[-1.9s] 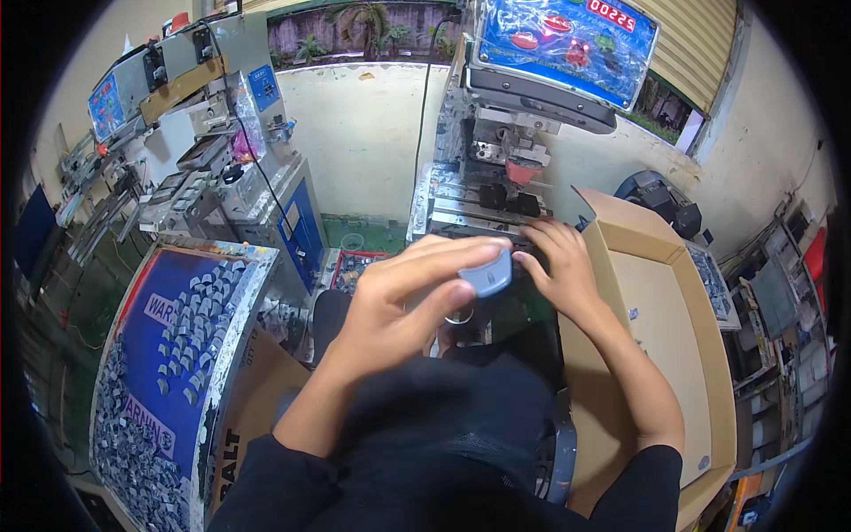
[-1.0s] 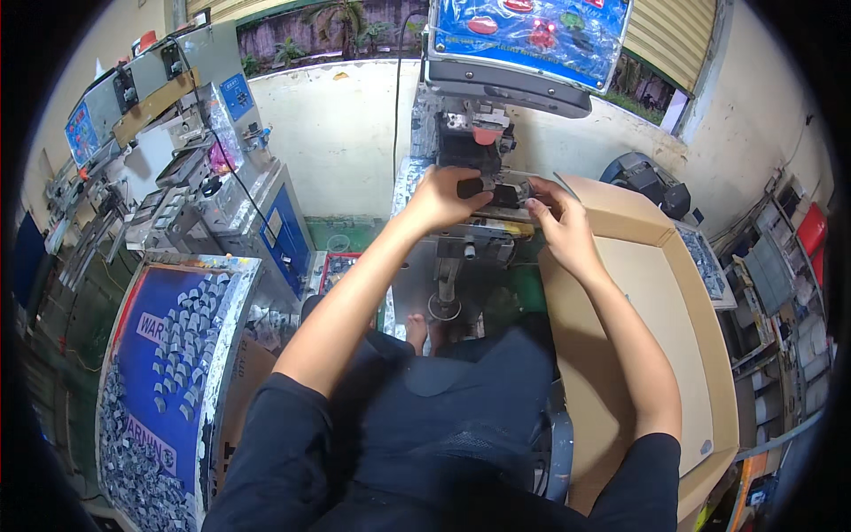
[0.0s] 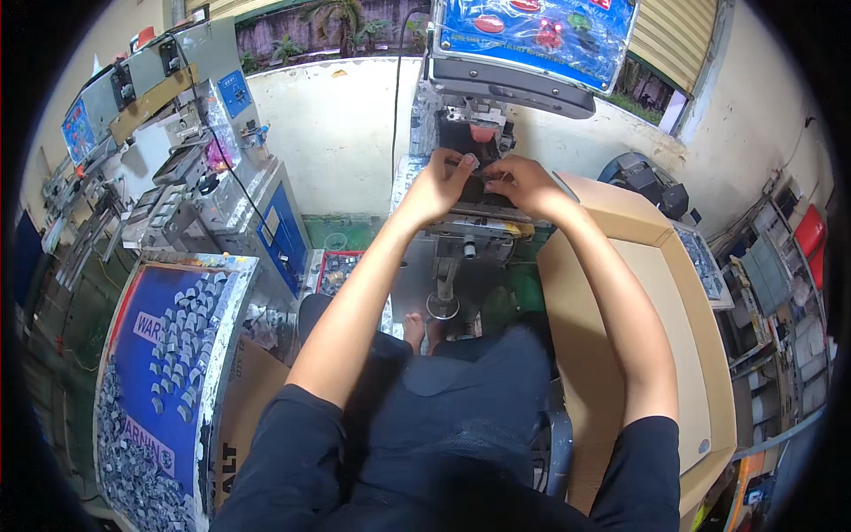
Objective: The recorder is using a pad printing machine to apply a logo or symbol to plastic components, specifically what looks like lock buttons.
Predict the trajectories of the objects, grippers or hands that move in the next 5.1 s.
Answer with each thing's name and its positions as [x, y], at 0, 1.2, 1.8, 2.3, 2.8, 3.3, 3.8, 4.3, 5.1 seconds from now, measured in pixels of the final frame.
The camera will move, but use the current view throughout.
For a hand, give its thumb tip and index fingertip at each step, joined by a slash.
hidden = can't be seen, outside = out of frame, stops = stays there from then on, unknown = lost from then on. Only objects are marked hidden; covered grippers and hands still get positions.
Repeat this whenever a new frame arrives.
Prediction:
gray plastic lock button: [469, 162] [455, 159] [425, 269] [312, 345] [305, 360] [311, 368] [312, 370] [317, 371] [326, 370]
left hand: [473, 159]/[459, 158] [464, 159]/[447, 154] [410, 280]/[424, 240] [369, 341]/[406, 296] [357, 360]/[403, 311] [352, 379]/[405, 319] [358, 378]/[407, 320] [364, 381]/[408, 321] [366, 375]/[411, 322]
right hand: [488, 189]/[487, 173] [500, 242]/[500, 203] [502, 252]/[504, 209] [507, 252]/[507, 208] unknown

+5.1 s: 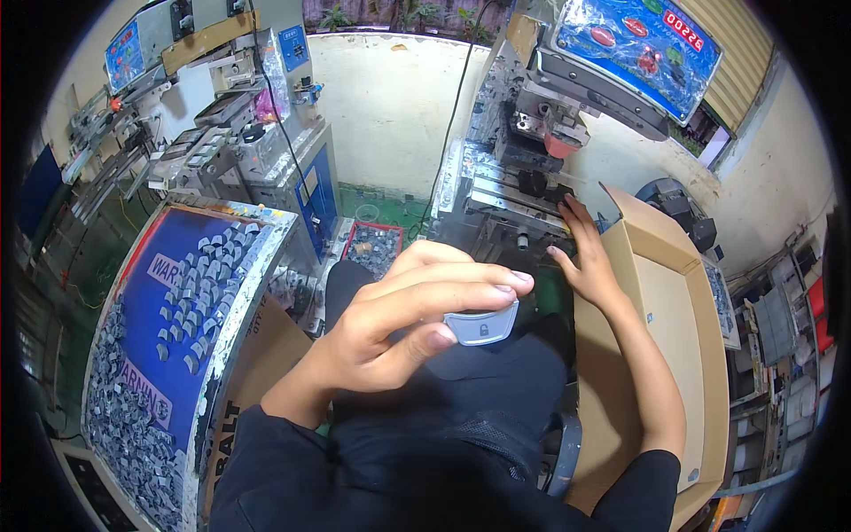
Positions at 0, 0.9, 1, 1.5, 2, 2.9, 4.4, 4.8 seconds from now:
gray plastic lock button: [548, 185] [548, 185] [548, 185] [548, 185] [547, 178] [461, 257] [459, 288] [445, 287]
gray plastic lock button: [481, 326] [518, 232] [530, 226] [587, 209] [574, 184] [552, 182] stops
left hand: [463, 343]/[506, 296] [500, 249]/[513, 222] [514, 238]/[523, 215] [549, 217]/[554, 198] [545, 186]/[539, 162] [450, 283]/[476, 223] [440, 308]/[481, 259] [429, 308]/[474, 260]
right hand: [554, 249]/[563, 208] [548, 248]/[552, 214] [538, 250]/[540, 216] [576, 221]/[579, 203] [566, 193]/[568, 175] [553, 187]/[551, 174] [555, 197]/[552, 175] [559, 211]/[566, 180]

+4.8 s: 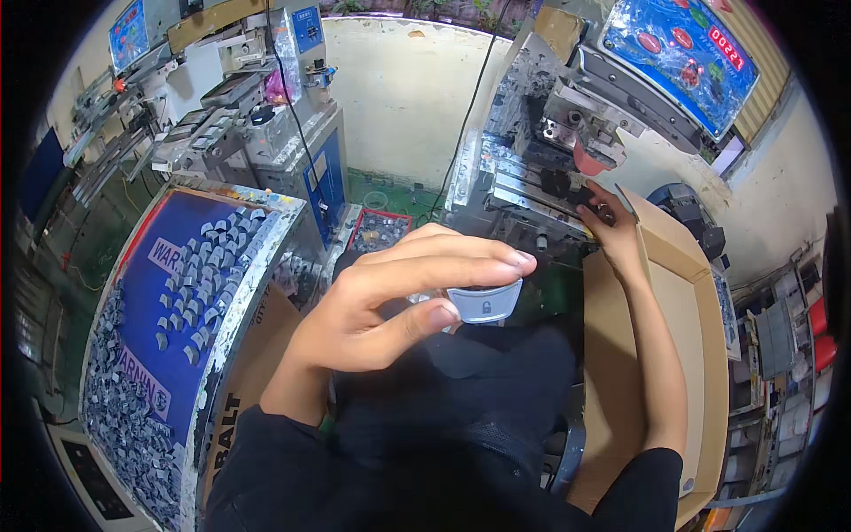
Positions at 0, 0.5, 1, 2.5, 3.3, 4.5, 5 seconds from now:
gray plastic lock button: [484, 303] [485, 303] [370, 216] [166, 315] hidden hidden hidden
gray plastic lock button: hidden hidden hidden hidden [656, 306] [604, 218] [595, 211]
left hand: [466, 326]/[511, 271] [465, 329]/[507, 272] [366, 253]/[365, 185] [173, 308]/[168, 316] [441, 162]/[435, 154] [570, 201]/[551, 171] [569, 195]/[547, 171]
right hand: [578, 212]/[587, 182] [581, 211]/[592, 184] [590, 213]/[594, 186] [632, 232]/[629, 209] [649, 308]/[651, 298] [605, 221]/[606, 215] [594, 224]/[598, 219]

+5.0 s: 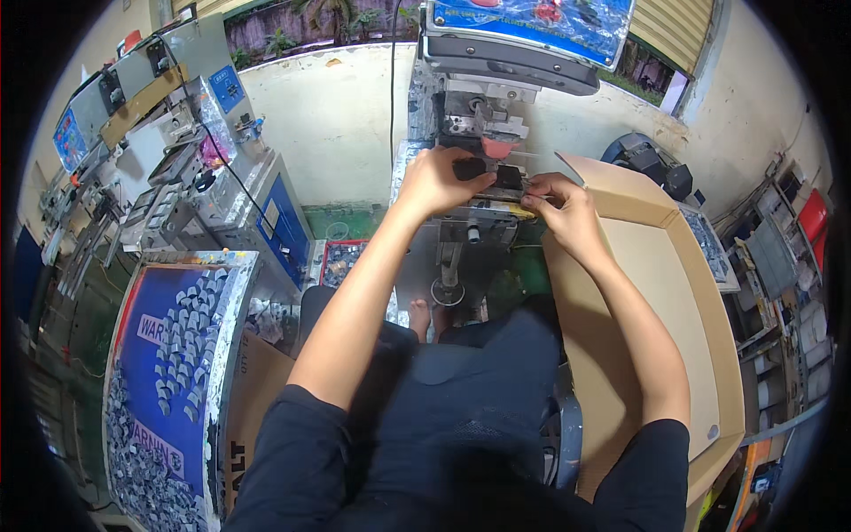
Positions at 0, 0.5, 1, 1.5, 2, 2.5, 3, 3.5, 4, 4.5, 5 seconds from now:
gray plastic lock button: [491, 168] [489, 161] [462, 146] [386, 178] [340, 250] [250, 307] [273, 336] [306, 322] [336, 310] [503, 219] [527, 166]
gray plastic lock button: [527, 188] [521, 167] [489, 159] [490, 168] stops
left hand: [495, 180]/[471, 161] [496, 174]/[476, 154] [476, 150]/[452, 142] [389, 188]/[383, 171] [335, 267]/[344, 219] [257, 309]/[301, 257] [276, 350]/[330, 294] unknown
right hand: [530, 200]/[534, 194] [521, 178]/[524, 169] [494, 168]/[498, 161] [490, 177]/[501, 170] [489, 176]/[497, 161] [532, 234]/[525, 191] unknown

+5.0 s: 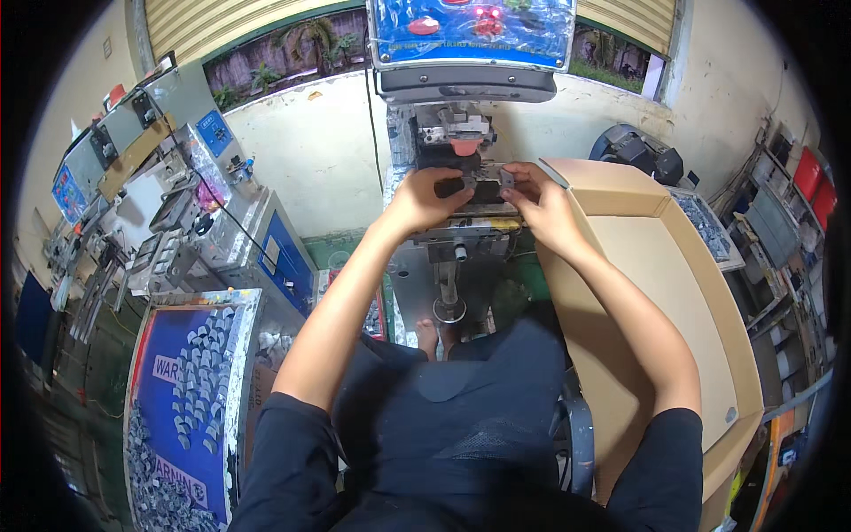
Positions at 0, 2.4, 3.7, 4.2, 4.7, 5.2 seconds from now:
gray plastic lock button: [471, 181] [317, 410] [306, 391] [308, 385] [302, 399] [328, 337]
left hand: [470, 194]/[456, 173] [326, 416]/[310, 407] [314, 385]/[303, 387] [314, 379]/[299, 382] [310, 390]/[300, 397] [342, 347]/[323, 328]
right hand: [506, 190]/[507, 168] [522, 208]/[525, 202] unknown

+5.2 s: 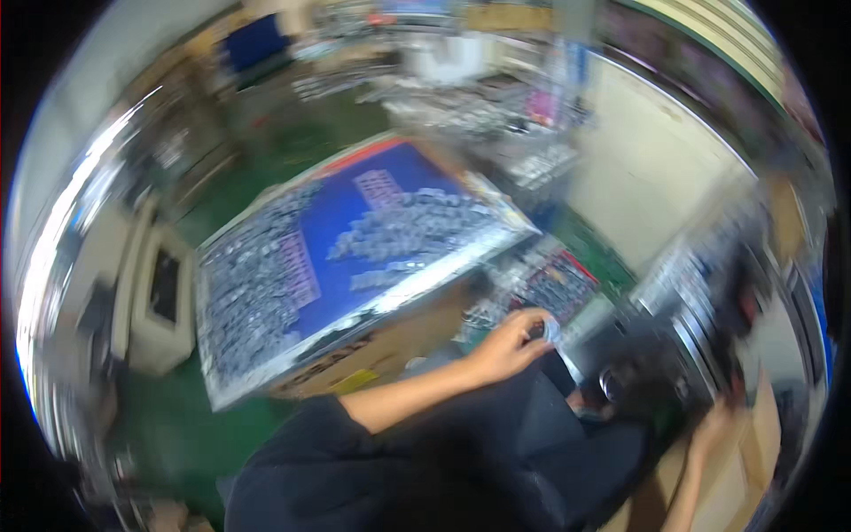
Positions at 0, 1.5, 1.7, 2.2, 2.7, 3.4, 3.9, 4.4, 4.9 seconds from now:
gray plastic lock button: hidden [732, 357] [732, 357] [732, 357] [732, 357] [737, 333] [739, 318] [734, 411] [735, 484]
gray plastic lock button: [549, 329] [723, 469] [727, 468] [736, 426] [751, 390] [747, 355] [736, 354] [741, 365] [741, 365]
left hand: [548, 344]/[551, 317] [659, 454]/[685, 449] [665, 447]/[687, 443] [672, 406]/[703, 377] [717, 349]/[721, 324] [726, 331]/[726, 313] [730, 318]/[727, 296] [699, 394]/[727, 359] [689, 455]/[726, 418]
right hand: [724, 394]/[737, 375] [637, 456]/[665, 458] [640, 453]/[670, 454] [683, 404]/[707, 380] [720, 381]/[740, 363] [720, 350]/[731, 339] [713, 345]/[721, 337] [703, 383]/[721, 361] [679, 405]/[716, 376]

